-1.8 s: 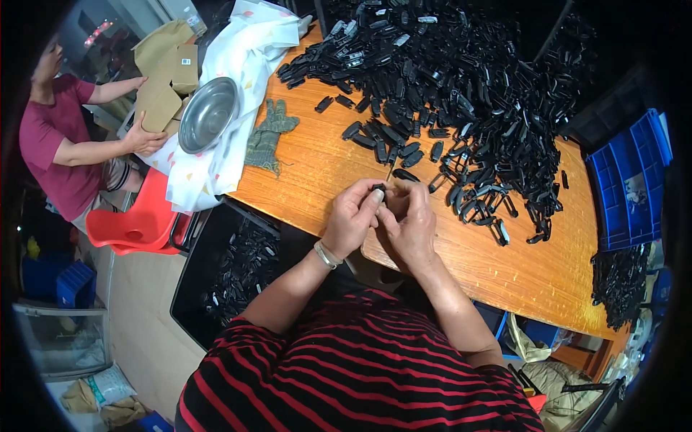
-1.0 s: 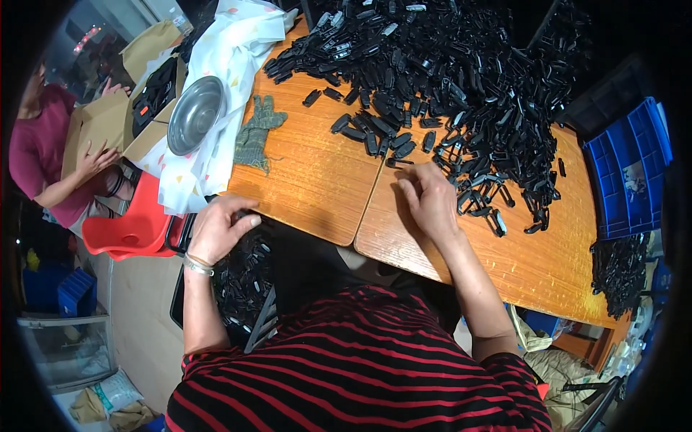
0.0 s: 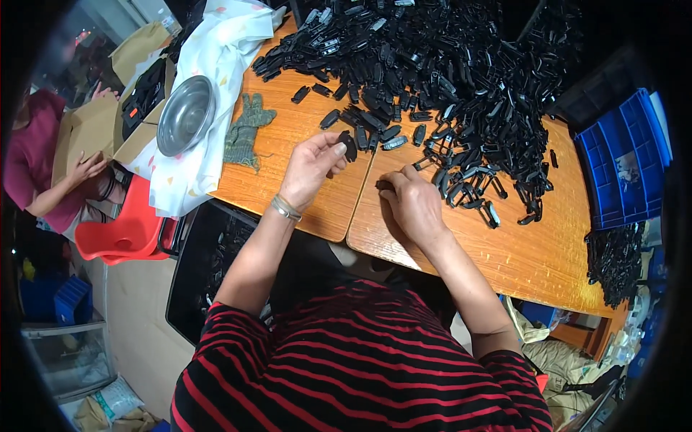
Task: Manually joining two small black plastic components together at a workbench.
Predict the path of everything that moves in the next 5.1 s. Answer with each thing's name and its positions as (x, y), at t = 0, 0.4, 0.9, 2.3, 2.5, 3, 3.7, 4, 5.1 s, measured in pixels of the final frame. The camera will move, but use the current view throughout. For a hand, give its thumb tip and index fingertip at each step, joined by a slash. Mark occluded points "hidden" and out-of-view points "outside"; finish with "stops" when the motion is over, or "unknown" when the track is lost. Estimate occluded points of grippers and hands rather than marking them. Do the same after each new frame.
black plastic buckle body: (347, 146) (358, 158) (358, 166) hidden hidden hidden hidden hidden hidden
black plastic buckle loop: (386, 186) (382, 157) (369, 170) hidden hidden hidden hidden hidden hidden
black plastic buckle body: (361, 138) (361, 138) (361, 138) (358, 142) (362, 140) (358, 157) (367, 165) (368, 178) hidden
black plastic buckle loop: hidden hidden hidden hidden (412, 157) (392, 165) (378, 171) (375, 183) hidden
left hand: (343, 146)/(346, 142) (351, 160)/(358, 148) (358, 171)/(365, 153) (350, 139)/(359, 131) (353, 140)/(359, 131) (351, 157)/(356, 148) (363, 174)/(368, 156) (371, 186)/(373, 166) (376, 150)/(373, 140)
right hand: (385, 190)/(387, 178) (379, 162)/(383, 149) (366, 178)/(372, 161) (421, 162)/(416, 153) (417, 162)/(412, 149) (399, 176)/(402, 159) (379, 183)/(382, 165) (373, 195)/(380, 173) (438, 159)/(444, 152)

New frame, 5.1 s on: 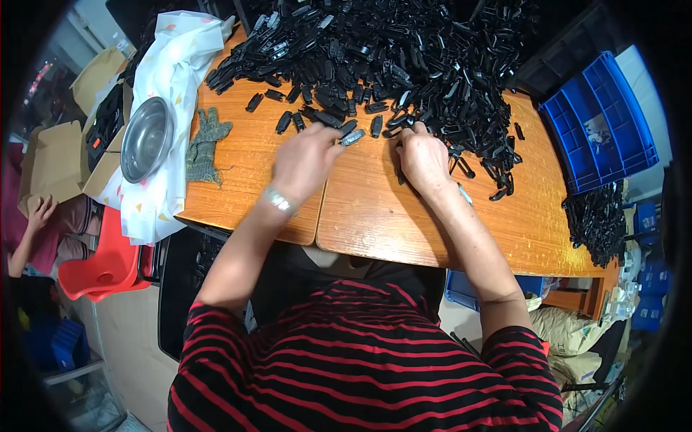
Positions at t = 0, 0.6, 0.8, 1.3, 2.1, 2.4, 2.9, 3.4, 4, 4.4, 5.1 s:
black plastic buckle body: (351, 137) (349, 148) (348, 154) (344, 155) (340, 168) (333, 193) hidden hidden hidden hidden hidden
black plastic buckle loop: (399, 140) (373, 151) (373, 140) (361, 152) (350, 173) (336, 200) hidden hidden hidden hidden hidden
black plastic buckle body: (329, 139) (329, 139) (329, 139) (329, 139) (329, 139) (329, 139) (329, 139) (328, 134) (337, 162) (341, 165) (341, 166)
black plastic buckle loop: hidden hidden hidden hidden (395, 165) (395, 165) (382, 164) (372, 164) (355, 158) (357, 162) (354, 171)
left hand: (337, 147)/(332, 138) (343, 160)/(339, 156) (348, 160)/(344, 148) (341, 161)/(339, 145) (336, 168)/(342, 155) (321, 167)/(337, 184) (227, 240)/(223, 240) (328, 141)/(320, 131) (346, 172)/(338, 154) (344, 175)/(353, 165) (340, 175)/(343, 152)
right hand: (401, 148)/(406, 140) (375, 158)/(379, 151) (372, 150)/(375, 127) (362, 164)/(367, 147) (345, 181)/(356, 166) (319, 208)/(333, 176) (376, 183)/(388, 169) (376, 177)/(378, 161) (353, 165)/(359, 150) (354, 169)/(360, 158) (351, 176)/(352, 162)

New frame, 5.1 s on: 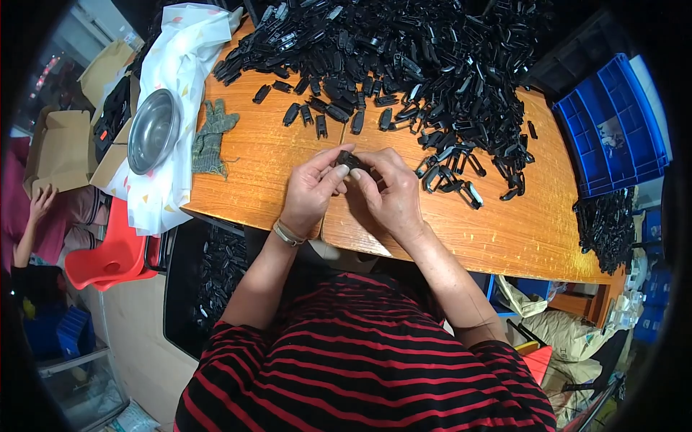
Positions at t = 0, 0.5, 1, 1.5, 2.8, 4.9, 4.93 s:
black plastic buckle body: (346, 161) (338, 188) hidden hidden hidden hidden hidden
black plastic buckle loop: (360, 166) (341, 194) hidden hidden hidden hidden hidden
black plastic buckle body: (321, 125) (321, 125) (321, 125) (319, 114) (356, 160) hidden hidden
black plastic buckle loop: (410, 184) (410, 184) (406, 187) (402, 190) (371, 162) hidden hidden
left hand: (346, 170)/(350, 146) (323, 165)/(347, 181) (248, 230)/(249, 219) (329, 123)/(312, 119) (356, 166)/(363, 151) (332, 116)/(334, 106) (332, 116)/(334, 106)
right hand: (358, 171)/(359, 156) (324, 200)/(339, 166) (383, 212)/(395, 189) (400, 200)/(406, 185) (368, 167)/(374, 157) (405, 169)/(408, 157) (402, 171)/(406, 160)

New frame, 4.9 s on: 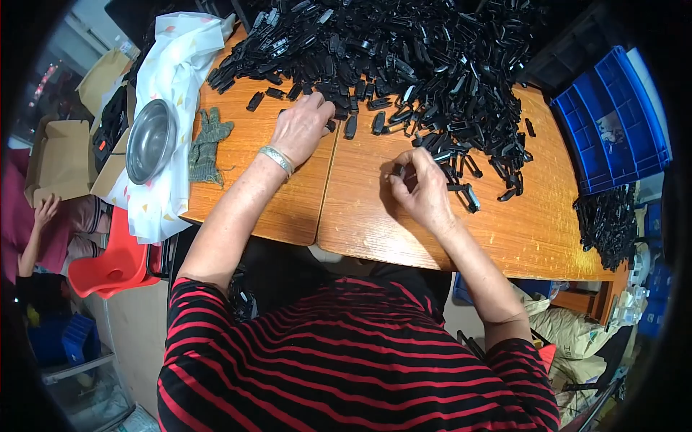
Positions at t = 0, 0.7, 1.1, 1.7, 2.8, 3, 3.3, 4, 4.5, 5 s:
black plastic buckle body: (330, 124) (320, 143) (345, 155) (341, 171) hidden hidden hidden hidden hidden hidden
black plastic buckle loop: (398, 171) (370, 173) (359, 157) (350, 178) hidden hidden hidden hidden hidden hidden
black plastic buckle body: (281, 121) (281, 121) (281, 121) (281, 121) (281, 121) (281, 119) (286, 121) (322, 176) (343, 182) (336, 204)
black plastic buckle loop: hidden hidden hidden hidden (391, 158) (395, 160) (400, 165) (386, 193) (360, 179) (345, 204)
left hand: (325, 121)/(327, 111) (312, 147)/(320, 134) (342, 164)/(345, 148) (338, 171)/(348, 164) (268, 163)/(268, 159) (283, 126)/(276, 119) (288, 124)/(277, 121) (321, 174)/(323, 162) (342, 185)/(343, 169) (332, 191)/(345, 196)
right hand: (396, 175)/(400, 163) (374, 184)/(382, 172) (359, 170)/(367, 158) (346, 188)/(357, 169) (402, 159)/(399, 146) (403, 164)/(401, 154) (402, 157)/(410, 154) (388, 199)/(392, 186) (358, 190)/(362, 176) (340, 211)/(351, 182)

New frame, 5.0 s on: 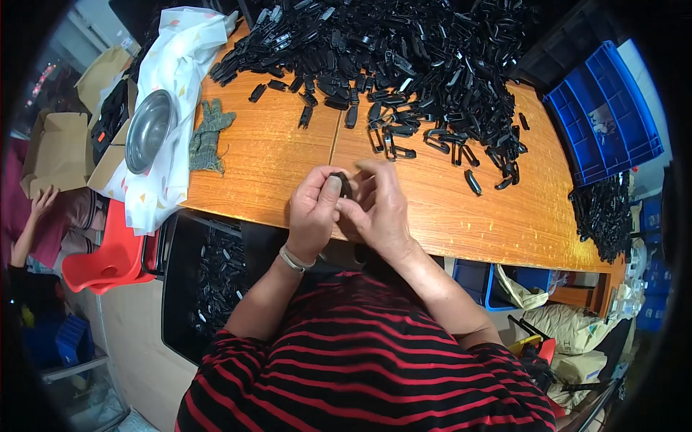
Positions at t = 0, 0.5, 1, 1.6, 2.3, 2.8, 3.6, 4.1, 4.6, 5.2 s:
black plastic buckle body: (306, 116) (306, 116) (298, 111) (317, 141) (352, 156) (352, 155) hidden hidden hidden hidden
black plastic buckle loop: (403, 152) (401, 158) (399, 163) (389, 181) (367, 153) (363, 160) hidden hidden hidden hidden
black plastic buckle body: (351, 116) (351, 116) (351, 116) (351, 116) (351, 116) (351, 116) (351, 116) (351, 118) (347, 133) (363, 153)
black plastic buckle loop: hidden hidden (384, 146) (384, 146) (384, 146) (384, 146) (384, 146) (380, 146) (397, 174) (379, 155)
left hand: (335, 176)/(347, 181) (231, 235)/(231, 226) (305, 113)/(293, 109) (331, 150)/(317, 133) (354, 165)/(357, 149) (349, 165)/(352, 150) (248, 229)/(246, 235) (350, 127)/(353, 109) (340, 134)/(339, 125) (361, 159)/(363, 142)
right hand: (342, 197)/(353, 167) (376, 181)/(382, 162) (402, 170)/(401, 155) (392, 189)/(393, 179) (366, 163)/(370, 151) (362, 171)/(365, 155) (330, 208)/(331, 189) (384, 149)/(388, 138) (400, 176)/(404, 162) (376, 166)/(383, 144)

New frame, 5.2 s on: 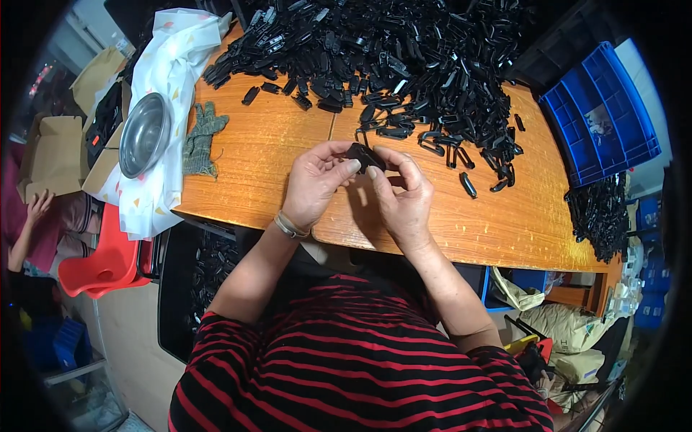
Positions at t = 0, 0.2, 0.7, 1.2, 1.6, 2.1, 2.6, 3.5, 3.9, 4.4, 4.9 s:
black plastic buckle body: (358, 157) (359, 159) (348, 184) hidden hidden hidden hidden hidden hidden hidden hidden
black plastic buckle loop: (374, 159) (371, 163) (354, 190) hidden hidden hidden hidden hidden hidden hidden hidden
black plastic buckle body: (303, 102) (303, 102) (303, 102) (303, 102) (302, 103) (311, 123) (335, 164) (328, 196) hidden hidden hidden
black plastic buckle loop: (362, 137) (362, 137) (362, 137) (362, 137) (359, 140) (367, 171) (350, 171) (333, 203) hidden hidden hidden
black plastic buckle body: (251, 95) (251, 95) (251, 95) (251, 95) (251, 95) (251, 95) (251, 95) (251, 95) (251, 95) (250, 97) (279, 128)
left hand: (355, 162)/(357, 145) (354, 167)/(356, 149) (345, 169)/(358, 175) (232, 243)/(232, 234) (293, 106)/(300, 92) (307, 136)/(303, 125) (333, 170)/(335, 152) (323, 177)/(337, 192) (199, 247)/(197, 241) (249, 102)/(244, 89) (278, 133)/(276, 121)
right hand: (371, 169)/(378, 147) (369, 171)/(374, 153) (339, 204)/(356, 169) (330, 206)/(334, 185) (363, 146)/(369, 135) (372, 178)/(377, 170) (353, 175)/(359, 161) (313, 212)/(329, 182) (386, 143)/(390, 128) (377, 143)/(384, 124) (389, 151)/(392, 143)

